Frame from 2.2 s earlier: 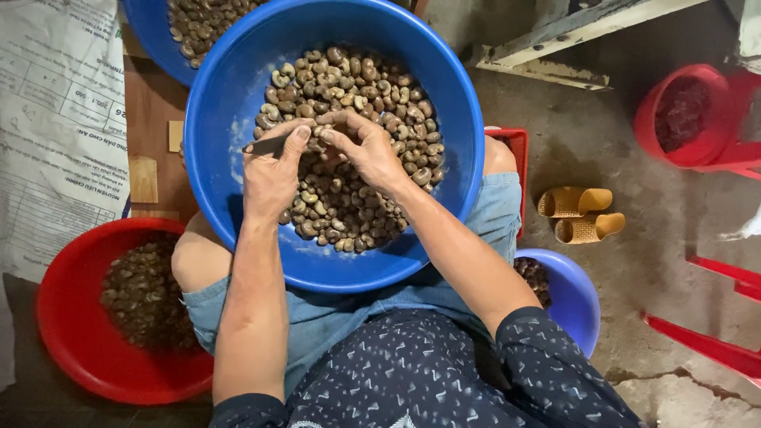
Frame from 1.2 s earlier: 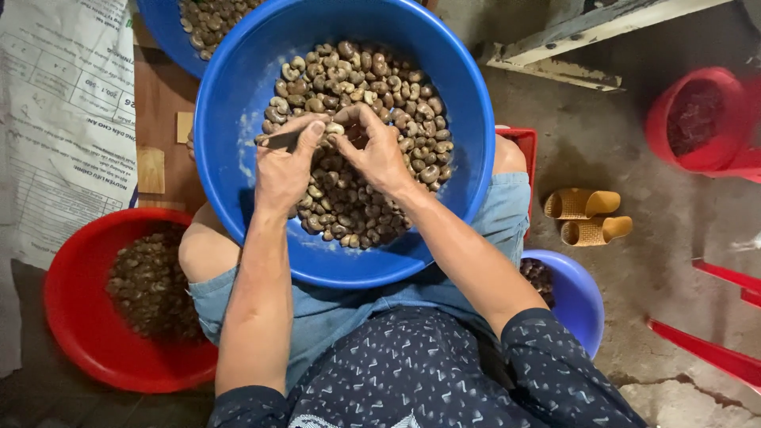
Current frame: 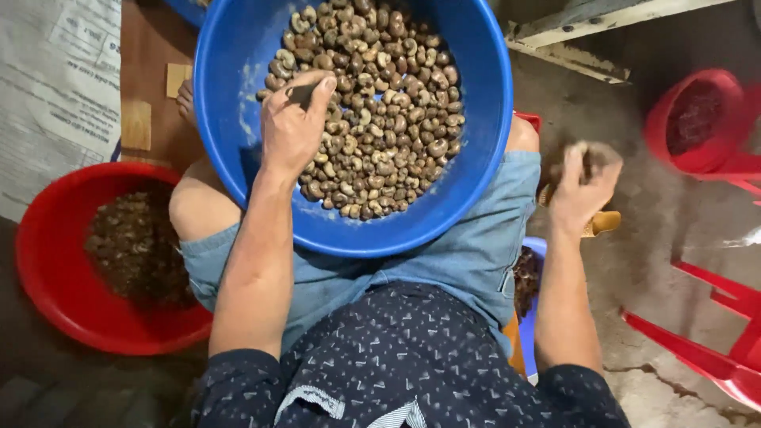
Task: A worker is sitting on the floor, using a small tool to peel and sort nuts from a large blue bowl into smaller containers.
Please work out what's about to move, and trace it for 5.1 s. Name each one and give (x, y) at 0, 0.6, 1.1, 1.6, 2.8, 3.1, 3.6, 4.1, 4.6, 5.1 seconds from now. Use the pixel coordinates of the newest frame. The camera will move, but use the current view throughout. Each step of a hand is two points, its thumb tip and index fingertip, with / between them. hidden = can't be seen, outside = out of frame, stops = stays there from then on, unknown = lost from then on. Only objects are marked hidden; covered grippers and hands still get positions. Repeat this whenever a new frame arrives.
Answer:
small dark peeling knife: (302, 94) (305, 93) (304, 99) hidden (433, 3) (420, 18) (321, 72) (296, 95) (287, 87) (292, 89)
left hand: (329, 86)/(330, 73) (326, 98)/(328, 84) (321, 98)/(324, 89) (369, 65)/(375, 73) (432, 28)/(438, 11) (430, 30)/(437, 36) (327, 71)/(349, 65) (326, 90)/(333, 82) (329, 81)/(334, 73) (334, 86)/(338, 77)
right hand: (574, 149)/(589, 148) (555, 234)/(563, 233) (387, 160)/(369, 126) (375, 151)/(390, 146) (425, 70)/(416, 62) (431, 59)/(418, 54) (379, 56)/(389, 57) (345, 92)/(347, 83) (344, 87)/(339, 71) (340, 90)/(336, 74)

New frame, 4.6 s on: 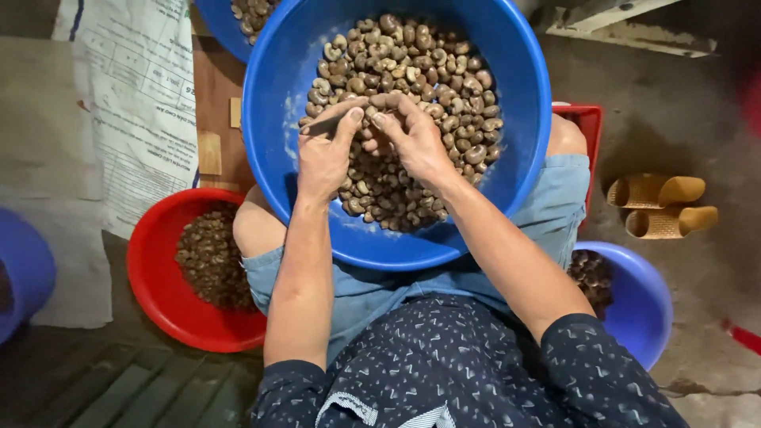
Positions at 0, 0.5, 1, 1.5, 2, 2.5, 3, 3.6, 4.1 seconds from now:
small dark peeling knife: (325, 125) (329, 126) (327, 125) (329, 128) (326, 129) (322, 125) (277, 135) (290, 131) (307, 134)
left hand: (363, 114)/(368, 104) (368, 118)/(373, 108) (363, 115)/(367, 104) (367, 117)/(371, 109) (366, 116)/(370, 108) (357, 116)/(358, 101) (309, 123)/(310, 106) (320, 122)/(319, 106) (330, 129)/(334, 117)
right hand: (380, 115)/(375, 98) (377, 117)/(373, 102) (379, 113)/(369, 101) (381, 114)/(368, 110) (387, 111)/(375, 113) (563, 109)/(569, 94) (585, 258)/(583, 263) (484, 149)/(479, 133) (403, 176)/(393, 168)

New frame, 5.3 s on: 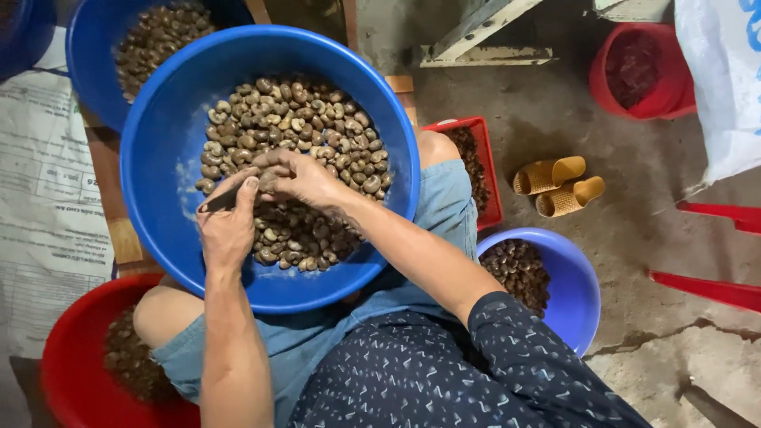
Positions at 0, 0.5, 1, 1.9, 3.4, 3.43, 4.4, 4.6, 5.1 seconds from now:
small dark peeling knife: (222, 201) (217, 200) (213, 198) (211, 200) (211, 199) (211, 199) (199, 204) (202, 202) (207, 201)
brown and cream cashew nut: (268, 180) (260, 176) (258, 171) (258, 174) (260, 172) (259, 172) (253, 169) (253, 174) (254, 177)
left hand: (250, 181)/(251, 173) (248, 181)/(248, 173) (246, 176)/(244, 169) (246, 177)/(244, 170) (244, 174)/(245, 166) (241, 174)/(242, 166) (231, 177)/(234, 168) (241, 172)/(241, 165) (240, 173)/(244, 166)
right hand: (265, 181)/(257, 159) (261, 187)/(260, 165) (263, 181)/(268, 160) (263, 182)/(266, 163) (269, 162)/(262, 157) (268, 164)/(260, 157) (267, 165)/(255, 158) (266, 178)/(261, 162) (261, 183)/(258, 166)

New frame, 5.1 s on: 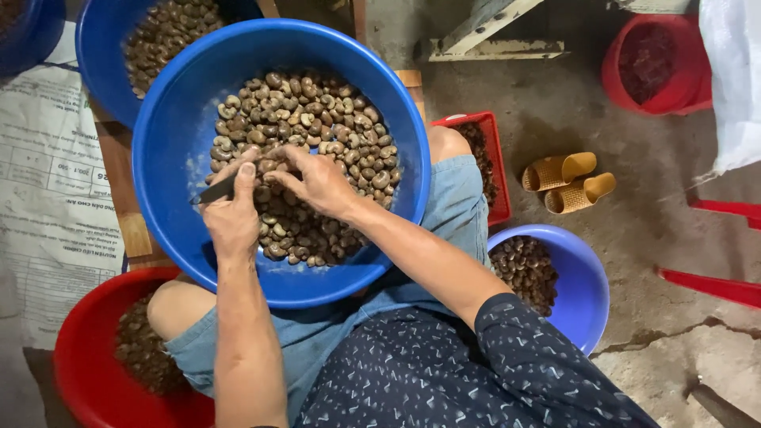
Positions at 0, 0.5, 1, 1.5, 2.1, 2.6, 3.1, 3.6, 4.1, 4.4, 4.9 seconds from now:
brown and cream cashew nut: (264, 168) (266, 167) (269, 166) (265, 162) (266, 172) (270, 163) (271, 162) (272, 167) (268, 165) (269, 168) (485, 117)
left hand: (250, 163)/(254, 156) (255, 163)/(257, 158) (261, 165)/(262, 162) (252, 162)/(252, 155) (256, 164)/(255, 156) (259, 166)/(261, 160) (259, 166)/(260, 160) (262, 165)/(261, 159) (255, 162)/(258, 156) (261, 165)/(263, 159) (235, 171)/(238, 158)
right hand: (270, 174)/(267, 157) (272, 176)/(270, 156) (274, 175)/(271, 155) (280, 167)/(276, 157) (274, 171)/(267, 165) (278, 159)/(271, 155) (279, 162)/(273, 157) (281, 162)/(274, 157) (276, 166)/(271, 151) (274, 170)/(271, 152) (480, 129)/(491, 105)

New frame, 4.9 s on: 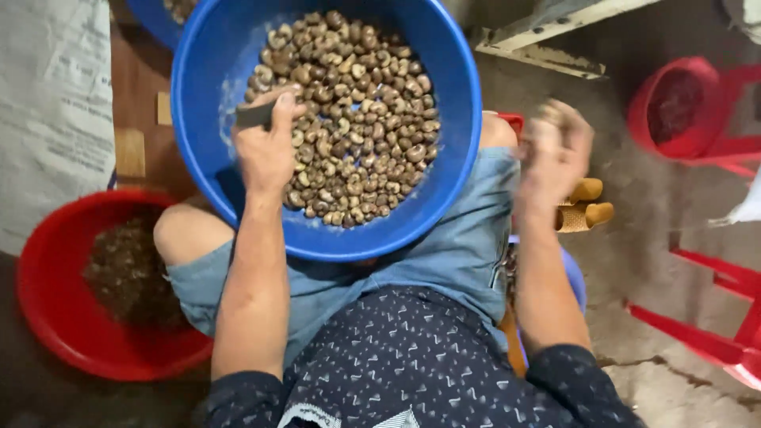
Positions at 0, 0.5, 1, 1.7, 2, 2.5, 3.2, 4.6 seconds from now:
small dark peeling knife: (254, 115) (260, 116) (270, 116) (279, 118) (276, 124) (291, 131) (282, 126) (286, 125)
brown and cream cashew nut: hidden hidden hidden (362, 101) (322, 102) (323, 104) (320, 106) (325, 117)
left hand: (286, 102)/(290, 89) (290, 105)/(291, 91) (300, 106)/(304, 99) (312, 108)/(315, 100) (320, 106)/(322, 97) (327, 109)/(330, 98) (323, 115)/(325, 108) (326, 116)/(326, 113)
right hand: (540, 126)/(558, 104) (541, 271)/(552, 282) (413, 104)/(403, 88) (362, 108)/(362, 102) (335, 98)/(325, 84) (332, 110)/(322, 93) (326, 115)/(321, 99) (320, 129)/(318, 105)

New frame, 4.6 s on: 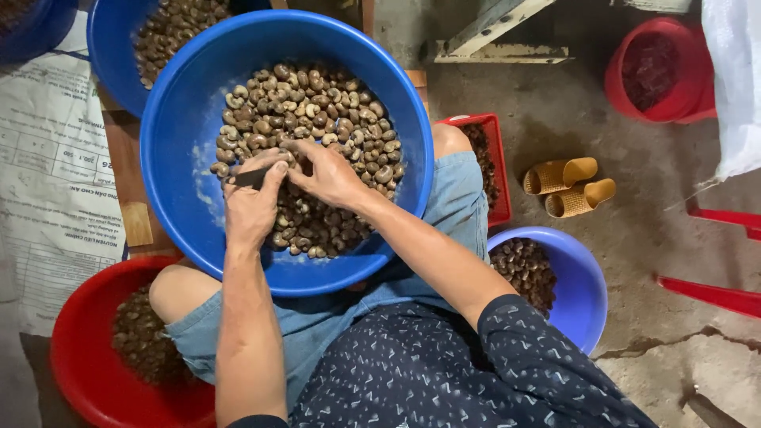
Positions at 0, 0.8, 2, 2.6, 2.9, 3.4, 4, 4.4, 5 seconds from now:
left hand: (285, 161)/(287, 157) (278, 162)/(281, 156) (280, 160)/(279, 155) (277, 161)/(278, 157) (273, 160)/(275, 155) (281, 165)/(284, 151) (284, 161)/(286, 153) (283, 162)/(285, 156) (272, 156)/(272, 145)
right hand: (289, 171)/(284, 149) (289, 168)/(284, 151) (289, 166)/(282, 142) (285, 168)/(282, 144) (287, 166)/(287, 147) (292, 151)/(283, 161) (297, 150)/(287, 165) (299, 150)/(285, 143) (298, 151)/(282, 141)

